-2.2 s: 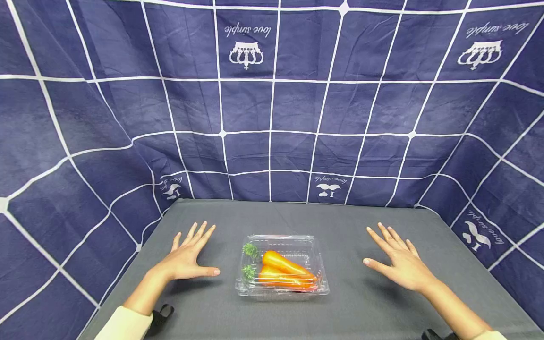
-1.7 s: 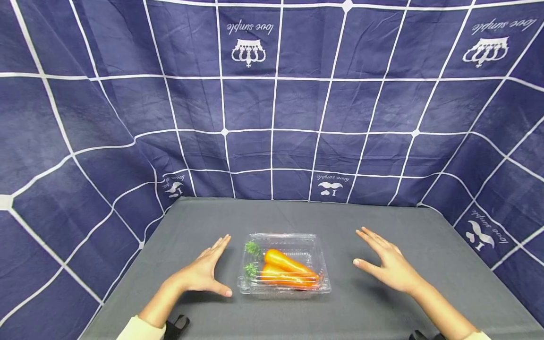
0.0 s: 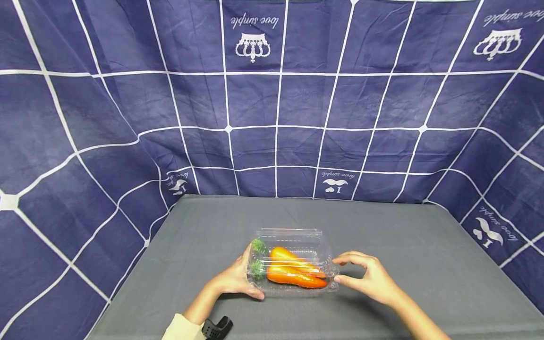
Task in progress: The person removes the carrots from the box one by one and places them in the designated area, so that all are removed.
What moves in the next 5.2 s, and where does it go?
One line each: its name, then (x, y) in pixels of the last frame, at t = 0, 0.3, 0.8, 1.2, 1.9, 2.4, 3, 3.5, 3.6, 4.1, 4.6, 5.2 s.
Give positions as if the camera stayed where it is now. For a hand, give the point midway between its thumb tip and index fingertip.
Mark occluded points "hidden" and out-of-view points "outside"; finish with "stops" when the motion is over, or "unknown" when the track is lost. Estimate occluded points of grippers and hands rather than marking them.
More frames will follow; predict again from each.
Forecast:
clear plastic clamshell box: (292, 261) (293, 259) (290, 247) (290, 242) (290, 240) (290, 243) stops
right hand: (333, 275) (335, 250) (331, 211) (327, 201) (319, 215) (318, 221) (317, 227) (318, 222) (318, 220) (299, 228) (283, 248) (280, 261)

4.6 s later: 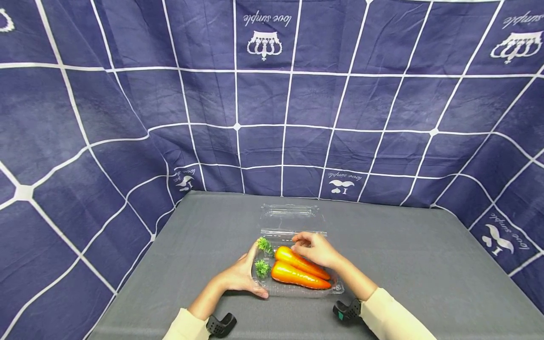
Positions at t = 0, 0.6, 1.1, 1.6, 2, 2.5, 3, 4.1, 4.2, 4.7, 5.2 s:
orange carrot with green top: (296, 260) (295, 259) (296, 257) (299, 246) (310, 242) (327, 239) (343, 241) (346, 256) stops
right hand: (289, 248) (285, 260) (286, 258) (292, 241) (304, 235) (325, 232) (342, 234) (345, 251) stops

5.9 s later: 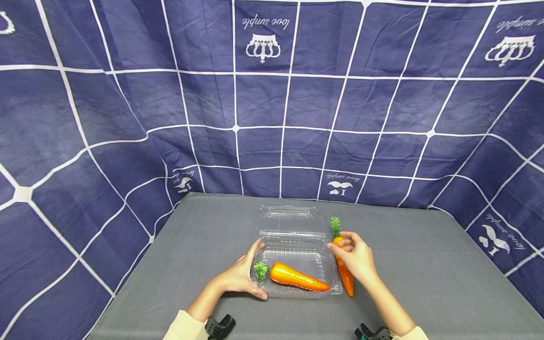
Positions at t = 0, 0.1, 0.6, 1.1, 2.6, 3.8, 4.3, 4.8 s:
orange carrot with green top: (293, 277) (293, 277) (293, 277) (292, 276) (292, 264) (330, 242) (347, 243) (366, 244)
right hand: (332, 242) (327, 243) (300, 253) (286, 267) (287, 266) (329, 237) (346, 238) (365, 238)

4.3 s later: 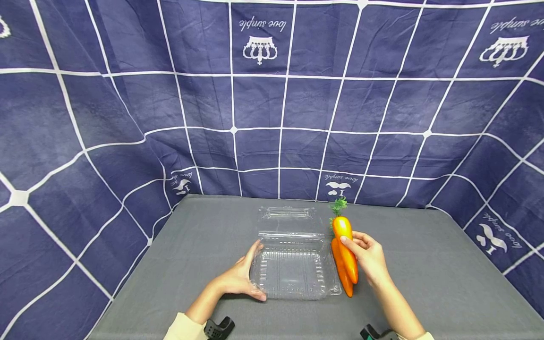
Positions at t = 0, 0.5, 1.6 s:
orange carrot with green top: (346, 244) (364, 244) (384, 253)
right hand: (345, 239) (364, 238) (385, 248)

